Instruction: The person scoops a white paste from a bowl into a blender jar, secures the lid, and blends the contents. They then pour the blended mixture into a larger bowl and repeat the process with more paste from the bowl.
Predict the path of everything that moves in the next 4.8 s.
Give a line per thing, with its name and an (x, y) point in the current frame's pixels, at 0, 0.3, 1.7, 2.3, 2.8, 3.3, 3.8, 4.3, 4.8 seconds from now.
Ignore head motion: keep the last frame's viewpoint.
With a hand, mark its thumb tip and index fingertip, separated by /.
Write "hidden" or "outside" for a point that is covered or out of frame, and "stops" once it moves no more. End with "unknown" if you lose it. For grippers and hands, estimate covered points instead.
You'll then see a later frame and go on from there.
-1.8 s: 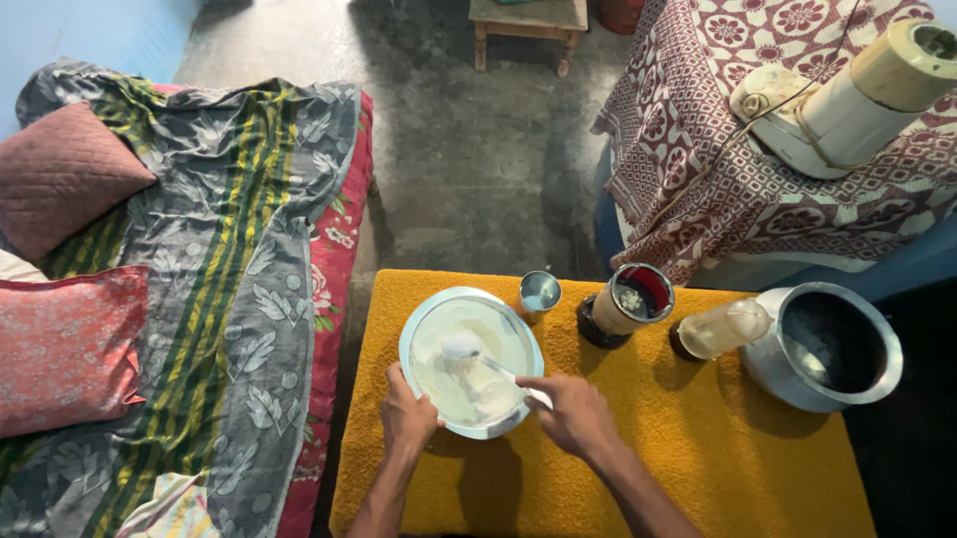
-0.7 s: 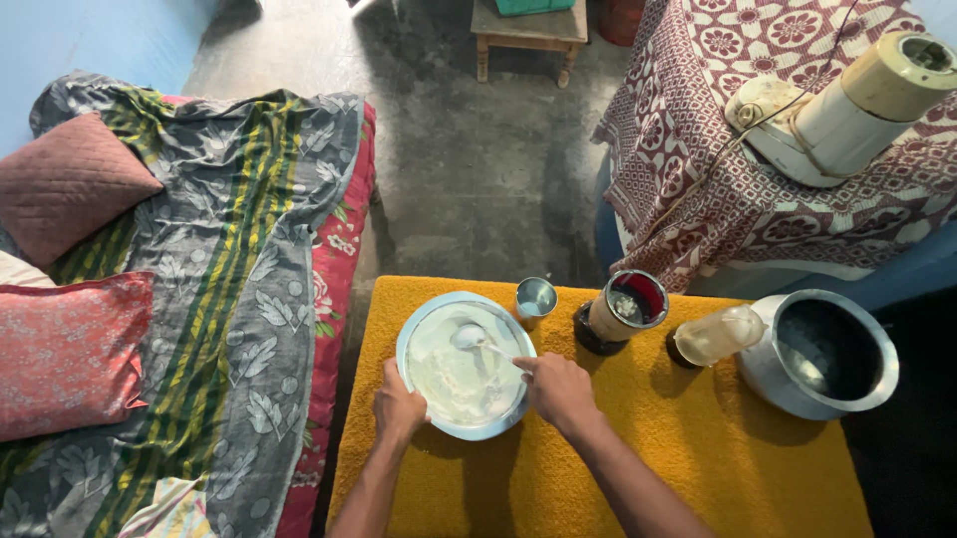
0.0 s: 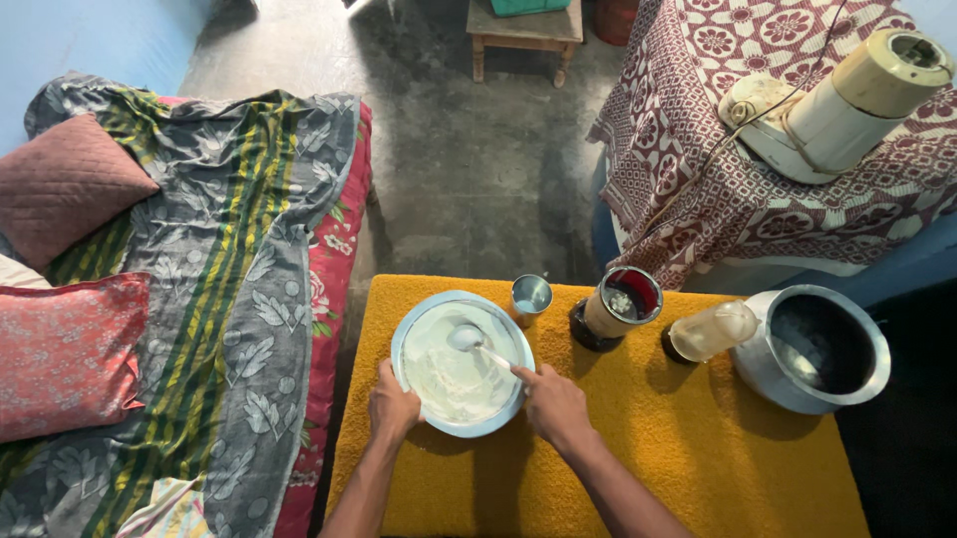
left hand: (413, 390)/(395, 360) (414, 391)/(394, 360) (413, 389)/(396, 358) (418, 355)/(413, 356) (425, 376)/(420, 384) (425, 365)/(417, 360) (427, 357)/(429, 360) (430, 352)/(425, 359) (414, 377)/(393, 368)
right hand: (536, 395)/(513, 368) (536, 400)/(517, 370) (536, 375)/(523, 359) (532, 375)/(528, 343) (535, 345)/(543, 353) (543, 346)/(546, 349) (550, 349)/(548, 345) (546, 344)/(552, 348) (556, 391)/(530, 360)

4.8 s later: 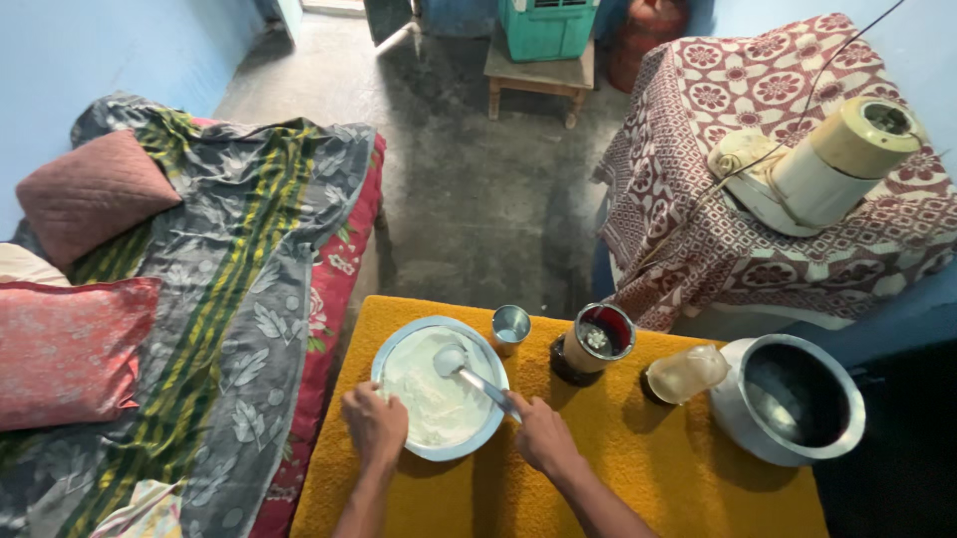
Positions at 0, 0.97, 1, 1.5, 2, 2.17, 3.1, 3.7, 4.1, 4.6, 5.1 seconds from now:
steel ladle: (483, 386) (450, 361) (449, 357) (482, 358) (486, 409) (482, 415) (488, 359) (484, 420) (476, 399) (460, 371) (465, 397)
left hand: (392, 399)/(372, 388) (396, 421)/(379, 404) stops
right hand: (529, 422)/(506, 390) (483, 373)/(470, 367) (479, 370)/(467, 362) (512, 364)/(498, 362) (519, 416)/(512, 419) (507, 417)/(500, 423) (522, 378)/(514, 369) (509, 434)/(495, 440) (502, 421)/(501, 413) (486, 395)/(481, 384) (485, 417)/(481, 408)

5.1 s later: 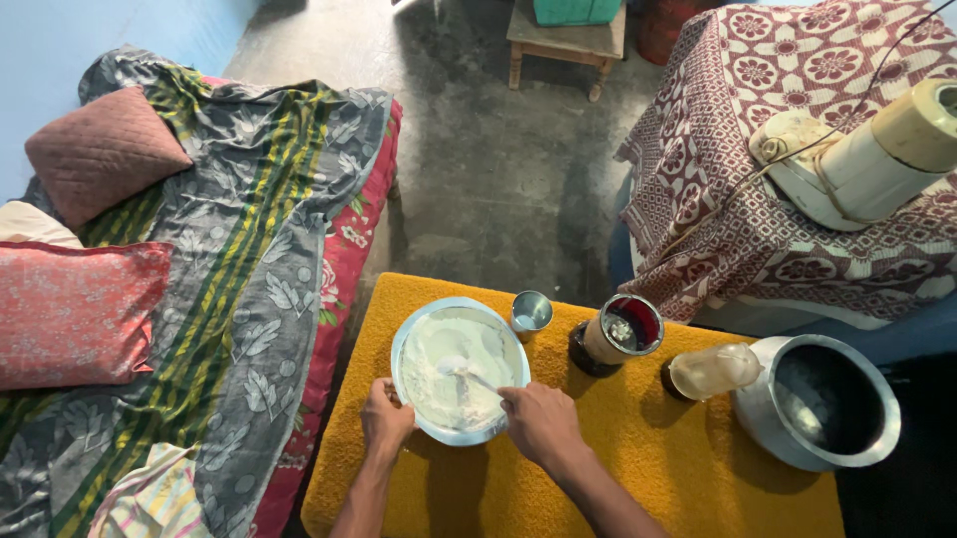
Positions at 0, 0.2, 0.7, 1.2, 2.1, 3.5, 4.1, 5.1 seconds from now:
steel ladle: (484, 383) (485, 382) (482, 406) (471, 398) (486, 413) stops
clear plastic blender jar: (715, 369) (715, 369) (715, 369) (715, 369) (715, 369) (640, 439) (607, 424) (610, 425)
black blender blade lid: (673, 377) (673, 377) (673, 377) (673, 377) (673, 377) (565, 416) (530, 403) (537, 396)
left hand: (415, 400)/(399, 383) (413, 400)/(399, 383) (415, 400)/(397, 380) (407, 402)/(393, 382) (562, 390)/(561, 369) (594, 382)/(590, 386) (546, 369)/(544, 373) (551, 359)/(546, 364)
right hand: (505, 405)/(501, 394) (506, 404)/(502, 393) (511, 423)/(503, 417) (497, 425)/(492, 412) (603, 416)/(624, 410) (690, 434)/(667, 435) (659, 411)/(636, 411) (663, 441)/(647, 399)

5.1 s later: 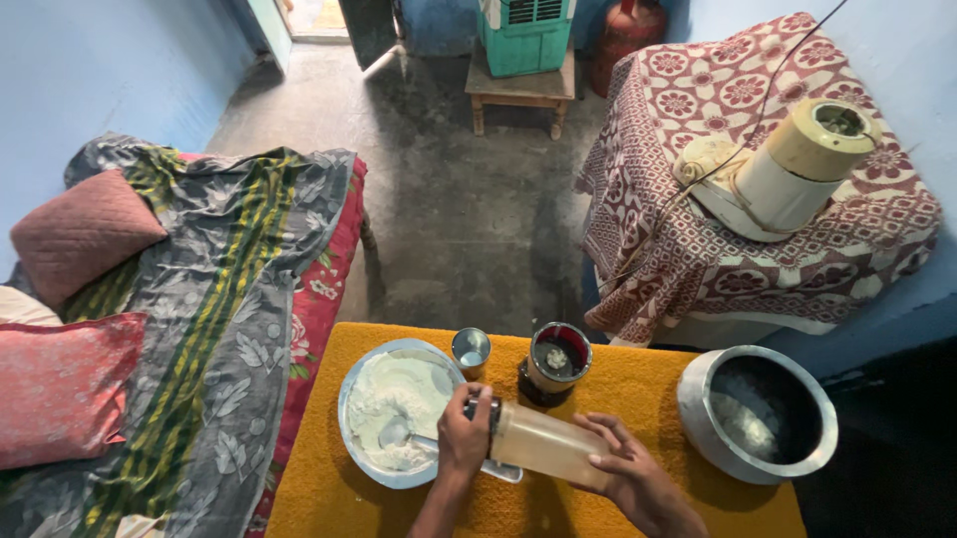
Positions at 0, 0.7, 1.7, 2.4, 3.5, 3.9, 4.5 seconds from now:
steel ladle: (435, 447) (435, 447) (435, 447) (472, 456) (463, 430) (458, 434) (453, 424)
clear plastic blender jar: (552, 447) (656, 450) (653, 462) (430, 429) (349, 431) (355, 429) (350, 419)
black blender blade lid: (484, 426) (566, 437) (607, 402) stops
left hand: (487, 388)/(487, 394) (564, 424)/(542, 413) (622, 431)/(603, 411) (459, 441)/(419, 392) (381, 439)/(340, 395) (386, 439)/(344, 393) (380, 433)/(364, 379)
right hand: (594, 457)/(584, 417) (674, 475)/(653, 448) (659, 506)/(660, 445) (485, 489)/(476, 440) (486, 453)/(477, 439) (485, 459)/(476, 449) (485, 454)/(472, 439)

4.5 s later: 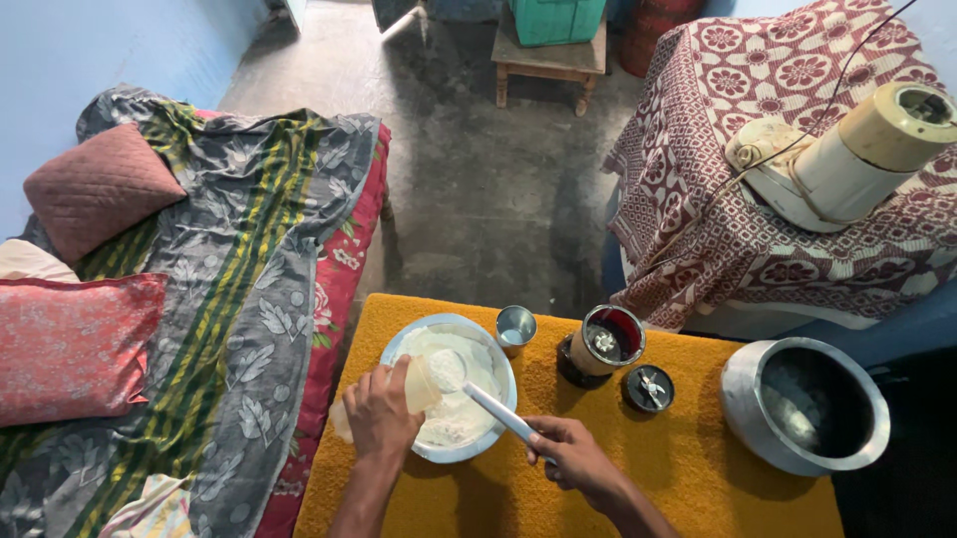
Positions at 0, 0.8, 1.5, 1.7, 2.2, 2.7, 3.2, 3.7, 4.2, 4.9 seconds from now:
steel ladle: (492, 407) (484, 376) (513, 398) (493, 406) (495, 410) (466, 393) (488, 396) (477, 426) (491, 433) (491, 433)
clear plastic blender jar: (389, 396) (422, 368) (392, 384) (391, 389) (390, 401) (418, 378) (380, 380) (386, 387) (439, 383) (501, 384)
left hand: (420, 413)/(405, 356) (454, 376)/(413, 329) (419, 398)/(391, 343) (414, 404)/(390, 352) (415, 416)/(391, 359) (448, 399)/(413, 346) (421, 383)/(373, 351) (425, 394)/(374, 359) (470, 394)/(427, 344) (528, 402)/(494, 345)
right hand: (530, 440)/(514, 423) (548, 432)/(516, 392) (549, 439)/(538, 417) (537, 447)/(523, 426) (537, 444)/(526, 433) (522, 452)/(505, 416) (530, 448)/(520, 436) (502, 463)/(503, 463) (514, 386)/(548, 352) (554, 405)/(559, 416)

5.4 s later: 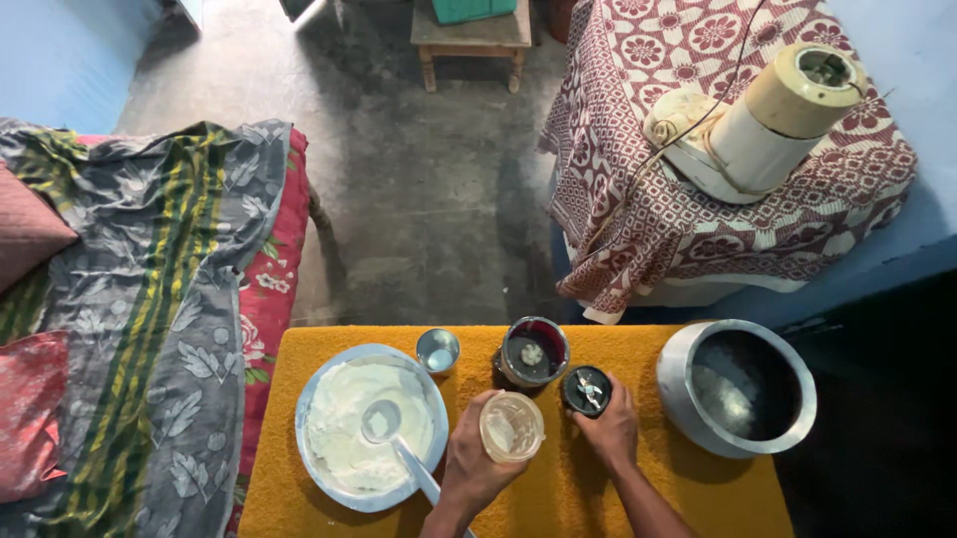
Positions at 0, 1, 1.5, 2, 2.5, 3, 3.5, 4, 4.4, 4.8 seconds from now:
clear plastic blender jar: (507, 432) (525, 432) (514, 431) (514, 431) (511, 432) (507, 425) (505, 426) (513, 427) (516, 444) (501, 384)
black blender blade lid: (586, 390) (580, 448) (566, 451) (559, 443) (552, 436) (546, 434) (544, 435) (557, 441) (556, 452) (585, 425)
left hand: (533, 448)/(502, 393) (556, 459)/(530, 390) (549, 464)/(523, 389) (549, 462)/(525, 386) (544, 460)/(523, 391) (541, 449)/(512, 377) (542, 440)/(511, 372) (546, 460)/(523, 382) (553, 459)/(516, 390) (542, 450)/(492, 384)
right hand: (571, 412)/(613, 373) (577, 483)/(550, 398) (579, 483)/(533, 404) (564, 479)/(531, 392) (531, 459)/(541, 378) (539, 469)/(509, 399) (547, 456)/(522, 378) (558, 480)/(530, 395) (552, 482)/(534, 398) (573, 444)/(579, 382)

